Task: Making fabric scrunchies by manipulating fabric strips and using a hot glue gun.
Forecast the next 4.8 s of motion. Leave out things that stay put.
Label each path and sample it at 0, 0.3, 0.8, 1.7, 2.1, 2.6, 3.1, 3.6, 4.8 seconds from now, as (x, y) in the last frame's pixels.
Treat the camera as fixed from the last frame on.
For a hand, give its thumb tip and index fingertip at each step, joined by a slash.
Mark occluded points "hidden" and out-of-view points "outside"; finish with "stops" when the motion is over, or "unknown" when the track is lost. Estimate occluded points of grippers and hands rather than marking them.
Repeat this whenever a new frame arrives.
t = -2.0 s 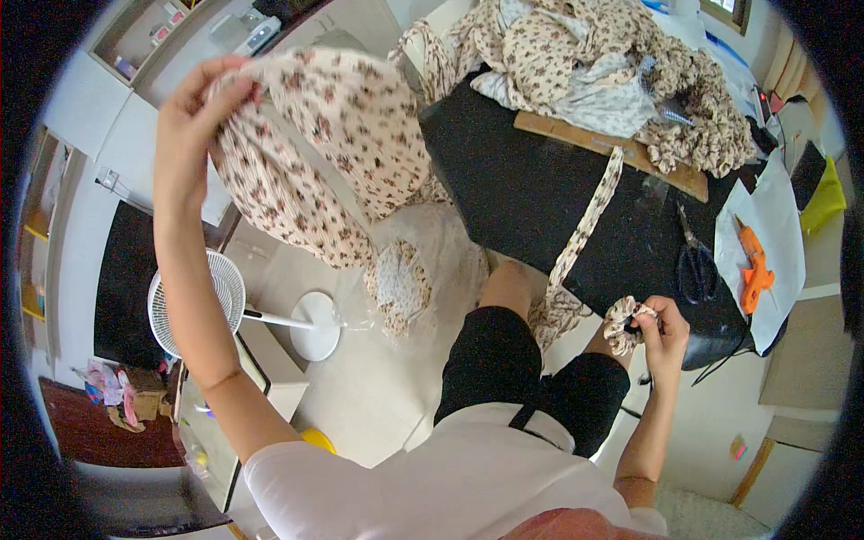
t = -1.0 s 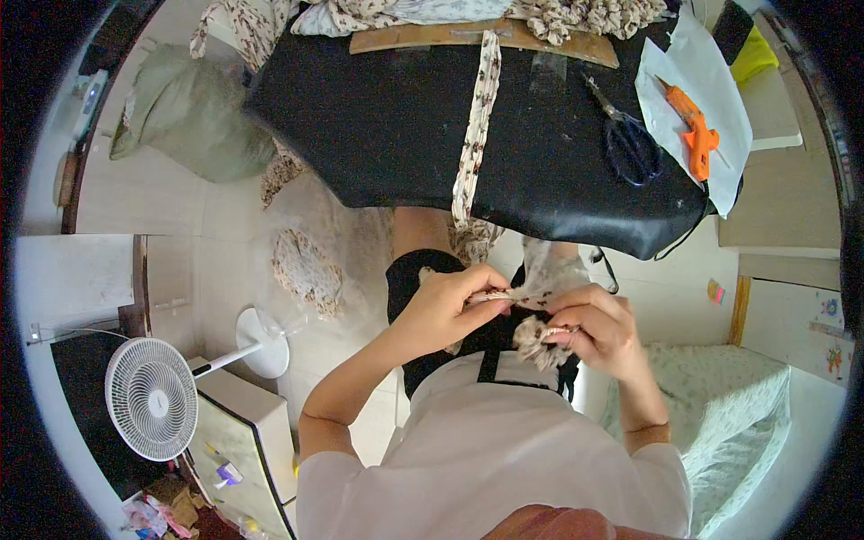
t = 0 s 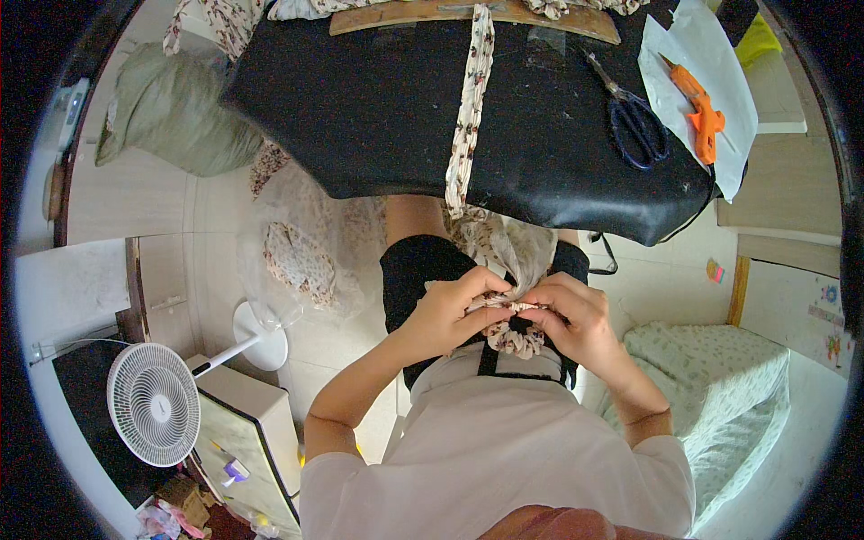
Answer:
floral fabric scrunchie: (517, 333) (510, 346) (470, 287) (483, 303) (489, 306) (499, 318) (501, 343) (497, 346) (513, 263)
floral fabric bow piece: (510, 274) (490, 301) (447, 304) (488, 284) (493, 286) (498, 284) (509, 304) (494, 306) (517, 311)
long floral fabric strip: (468, 109) (468, 109) (468, 109) (465, 121) (465, 128) (481, 138) (501, 140) (523, 145) (510, 135)
left hand: (509, 320)/(504, 294) (504, 329)/(508, 309) (470, 274)/(460, 256) (470, 259)/(472, 256) (478, 267)/(478, 262) (486, 285)/(479, 263) (502, 307)/(479, 280) (512, 304)/(487, 280) (497, 288)/(492, 269)
right hand: (522, 313)/(536, 303) (525, 318)/(514, 274) (484, 273)/(487, 256) (503, 298)/(509, 279) (509, 300)/(521, 282) (505, 293)/(530, 266) (521, 321)/(541, 281) (523, 329)/(524, 312) (526, 292)/(526, 271)

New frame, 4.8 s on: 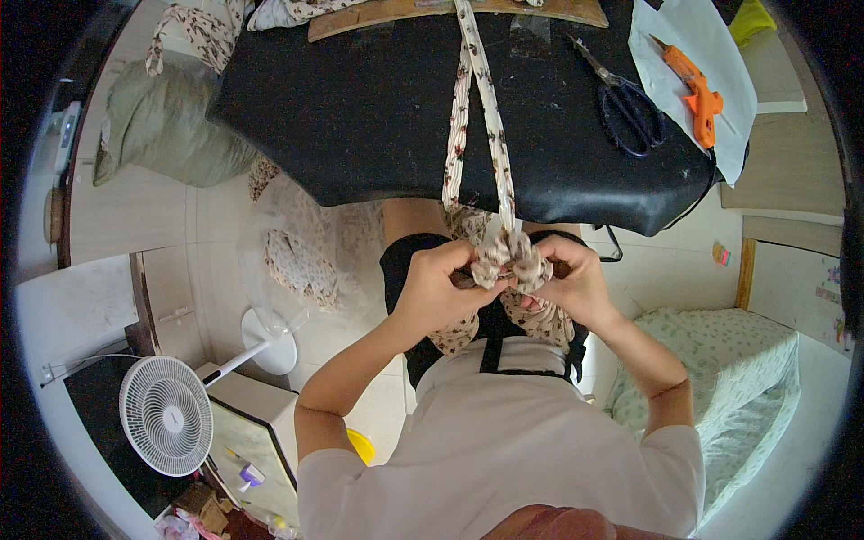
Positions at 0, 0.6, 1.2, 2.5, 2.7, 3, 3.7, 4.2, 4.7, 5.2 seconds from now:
floral fabric scrunchie: (510, 261) (502, 278) (490, 296) (490, 307) (477, 291) (478, 286) (476, 297) (478, 308) (476, 309) (469, 326)
floral fabric bow piece: (516, 309) (494, 312) (476, 326) (494, 280) (493, 316) (495, 317) (490, 336) (485, 347) (482, 347) (479, 357)
long floral fabric strip: (494, 132) (493, 134) (492, 131) (483, 125) (479, 123) (477, 121) (481, 127) (477, 129) (475, 128) (472, 109)
dark blue scissors: (622, 103) (622, 103) (622, 103) (622, 103) (622, 103) (622, 103) (687, 151) (560, 258) (562, 254) (604, 182)
left hand: (495, 286)/(489, 268) (496, 283)/(491, 268) (497, 298)/(473, 281) (489, 268)/(466, 276) (484, 263)/(465, 269) (488, 271)/(490, 267) (487, 287)/(490, 281) (485, 306)/(489, 291) (489, 309)/(488, 294) (485, 320)/(483, 316)
right hand: (525, 289)/(524, 268) (526, 297)/(526, 284) (530, 299)/(528, 276) (531, 318)/(533, 316) (522, 301)/(517, 294) (638, 178)/(643, 153) (677, 190)/(658, 167) (557, 303)/(596, 270) (541, 288)/(596, 268) (523, 314)/(536, 292)

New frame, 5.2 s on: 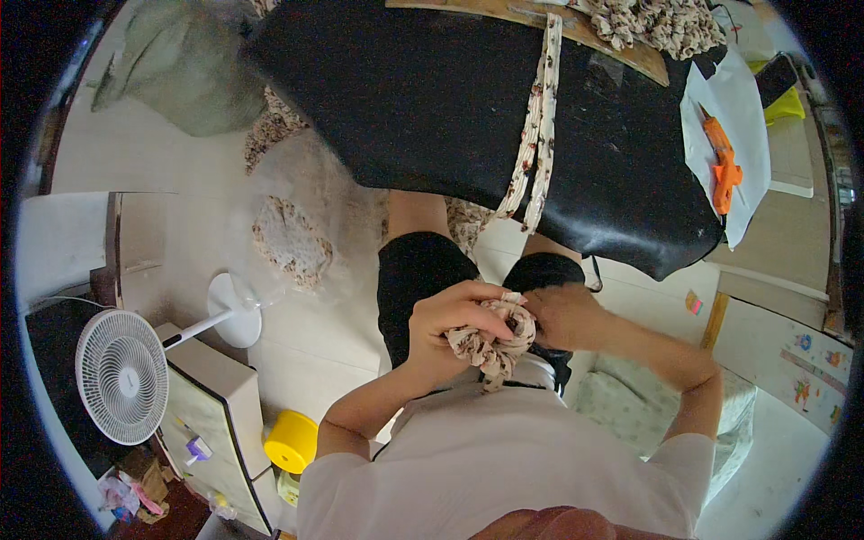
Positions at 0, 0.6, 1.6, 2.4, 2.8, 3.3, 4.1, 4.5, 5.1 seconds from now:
floral fabric scrunchie: (490, 337) (504, 348) (503, 321) (504, 321) (511, 325) (537, 306) (530, 392) (520, 385) (459, 277)
floral fabric bow piece: (495, 370) (507, 374) (501, 371) (501, 371) (514, 371) (529, 331) (484, 315) (477, 309) (452, 329)
dark blue scissors: (638, 226) (675, 171) (673, 178) stops
left hand: (505, 333)/(508, 330) (521, 329)/(527, 342) (529, 306)/(507, 289) (501, 306)/(512, 283) (491, 316)/(511, 290) (497, 328)/(528, 278) (490, 378)/(487, 391) (486, 368)/(490, 373) (460, 306)/(450, 275)
right hand: (525, 331)/(540, 311) (679, 194)/(692, 178) (544, 336)/(537, 303) (530, 324)/(528, 309) (543, 333)/(541, 290) (569, 291)/(571, 272) (516, 382)/(529, 353) (512, 368)/(510, 343) (487, 307)/(490, 286)

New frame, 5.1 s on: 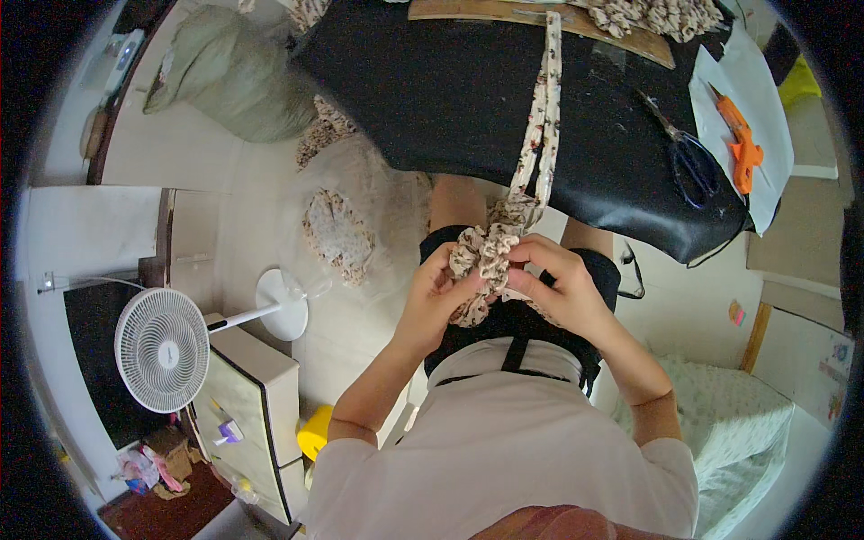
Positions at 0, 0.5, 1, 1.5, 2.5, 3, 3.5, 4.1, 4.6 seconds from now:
floral fabric scrunchie: (483, 254) (461, 239) (242, 190) (123, 164) (96, 161) (320, 233) (326, 221) (332, 217) (334, 227)
floral fabric bow piece: (475, 302) (450, 298) (335, 224) (196, 198) (231, 204) (345, 251) (323, 236) (325, 229) (344, 240)
floral fabric scrunchie: hidden hidden hidden hidden hidden hidden (623, 35) (618, 32) (622, 64)
left hand: (484, 282)/(477, 253) (457, 279)/(444, 247) (245, 215)/(238, 185) (116, 185)/(116, 168) (83, 188)/(89, 162) (324, 224)/(316, 214) (370, 168)/(365, 161) (370, 214)/(366, 201) (377, 220)/(371, 203)
right hand: (508, 282)/(511, 262) (487, 254)/(499, 247) (478, 269)/(479, 264) (454, 263)/(451, 240) (334, 244)/(340, 260) (485, 263)/(479, 263) (557, 288)/(552, 277) (612, 26)/(616, 6) (687, 40)/(653, 28)

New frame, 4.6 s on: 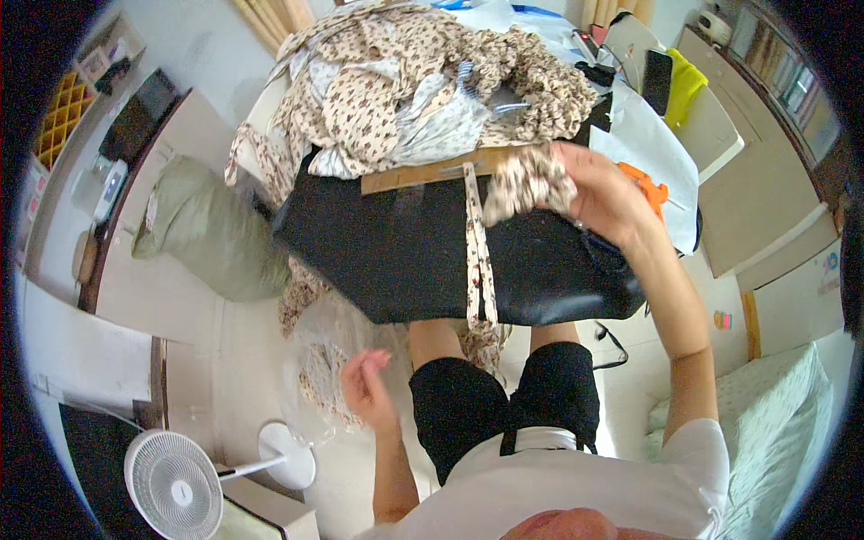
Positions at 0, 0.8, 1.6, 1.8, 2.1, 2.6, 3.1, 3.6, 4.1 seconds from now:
floral fabric scrunchie: (529, 185) (518, 355) (524, 345) (520, 347) (534, 366) (532, 362) (533, 358) (548, 324) (546, 325)
left hand: (371, 365)/(363, 352) (534, 335)/(527, 333) (488, 320)/(503, 311) (528, 343)/(529, 331) (524, 355)/(523, 325) (512, 351)/(513, 331) (532, 336)/(537, 322) (381, 72)/(393, 76) (369, 77)/(369, 65)
right hand: (560, 156)/(537, 156) (547, 343)/(542, 309) (565, 318)/(563, 316) (550, 325)/(550, 300) (543, 312)/(530, 303) (540, 358)/(543, 336) (557, 342)/(554, 329) (557, 307)/(564, 303) (558, 309)/(561, 303)

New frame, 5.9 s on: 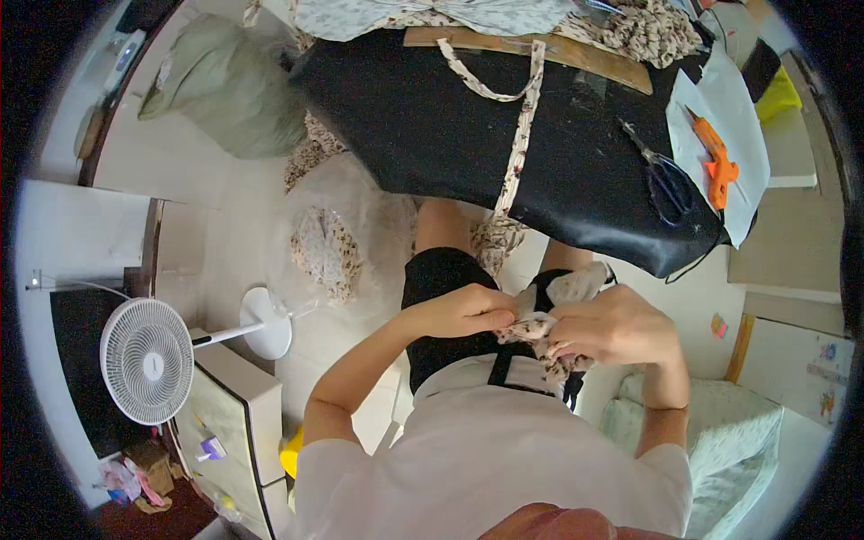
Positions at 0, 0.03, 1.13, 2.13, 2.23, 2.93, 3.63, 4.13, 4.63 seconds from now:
floral fabric scrunchie: (563, 355) (567, 352) (541, 321) (539, 358) (536, 352) (512, 341) (506, 351) stops
floral fabric bow piece: (547, 305) (553, 303) (534, 273) (530, 291) (502, 299) (499, 284) (496, 298) stops
left hand: (510, 314)/(516, 315) (511, 323)/(514, 329) (537, 327)/(531, 294) (528, 354)/(533, 340) (525, 347)/(535, 332) (541, 51)/(512, 41) outside (549, 0)/outside (525, 206)/(520, 178)
right hand: (564, 354)/(566, 341) (569, 350)/(572, 338) (536, 314)/(546, 305) (545, 356)/(533, 312) (543, 353)/(534, 316) (519, 330)/(525, 319) (509, 342)/(515, 327) (509, 340)/(513, 326) (515, 339)/(519, 325)

